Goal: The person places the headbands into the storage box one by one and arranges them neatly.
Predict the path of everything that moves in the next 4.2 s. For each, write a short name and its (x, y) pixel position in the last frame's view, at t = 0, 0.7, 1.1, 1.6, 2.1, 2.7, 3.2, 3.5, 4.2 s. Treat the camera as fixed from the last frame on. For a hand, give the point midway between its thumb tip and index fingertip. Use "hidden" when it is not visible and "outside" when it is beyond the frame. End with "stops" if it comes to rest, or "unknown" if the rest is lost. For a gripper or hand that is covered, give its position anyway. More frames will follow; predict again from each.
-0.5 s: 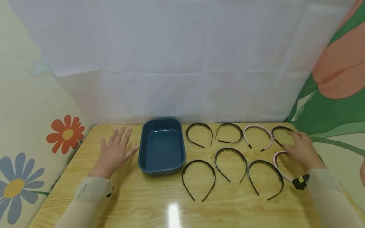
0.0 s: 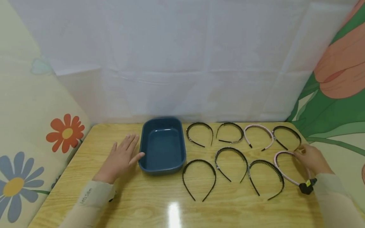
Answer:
pink headband: (292, 167) (292, 166) (293, 165) (293, 164) (293, 156) (278, 148) (264, 143) (256, 141) (237, 137)
right hand: (283, 150) (284, 156) (286, 157) (290, 154) (293, 149) (277, 143) (264, 138) (255, 137) (237, 132)

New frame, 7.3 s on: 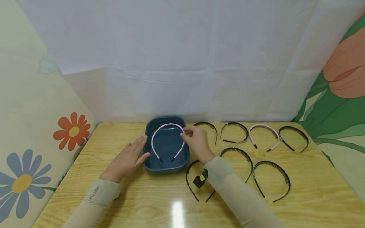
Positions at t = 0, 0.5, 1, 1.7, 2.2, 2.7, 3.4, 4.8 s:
pink headband: (168, 141) (168, 143) (168, 145) (166, 151) stops
right hand: (170, 131) (167, 132) (165, 134) (163, 136) (166, 141) (183, 140) (224, 126) (287, 135)

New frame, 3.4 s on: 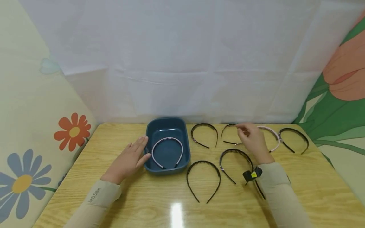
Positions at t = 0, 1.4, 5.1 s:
black toothed headband: (294, 140) (292, 140) (283, 130)
right hand: (224, 127) (288, 136) (281, 134)

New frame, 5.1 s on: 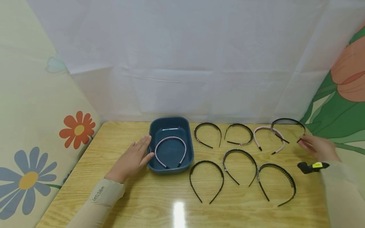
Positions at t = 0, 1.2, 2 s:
black toothed headband: (288, 131) (253, 123) hidden
right hand: (287, 134) (254, 128) unknown

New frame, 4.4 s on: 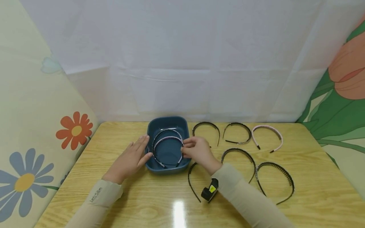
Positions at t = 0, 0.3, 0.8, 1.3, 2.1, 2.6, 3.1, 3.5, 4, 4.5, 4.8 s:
right hand: (170, 145) (168, 146) (168, 146) (171, 145) (198, 145) (224, 148) (250, 154) (266, 158) (273, 164) (274, 169) (275, 168)

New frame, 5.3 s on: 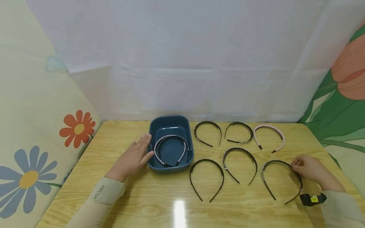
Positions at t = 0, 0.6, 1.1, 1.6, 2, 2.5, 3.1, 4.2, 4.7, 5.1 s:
black toothed headband: (282, 180) (279, 173) (278, 163) (272, 155) (261, 151) (246, 146) (233, 141) (205, 138) (191, 138) (181, 140)
right hand: (278, 165) (278, 156) (279, 151) (274, 144) (264, 140) (249, 136) (236, 132) (208, 129) (195, 130) (185, 132)

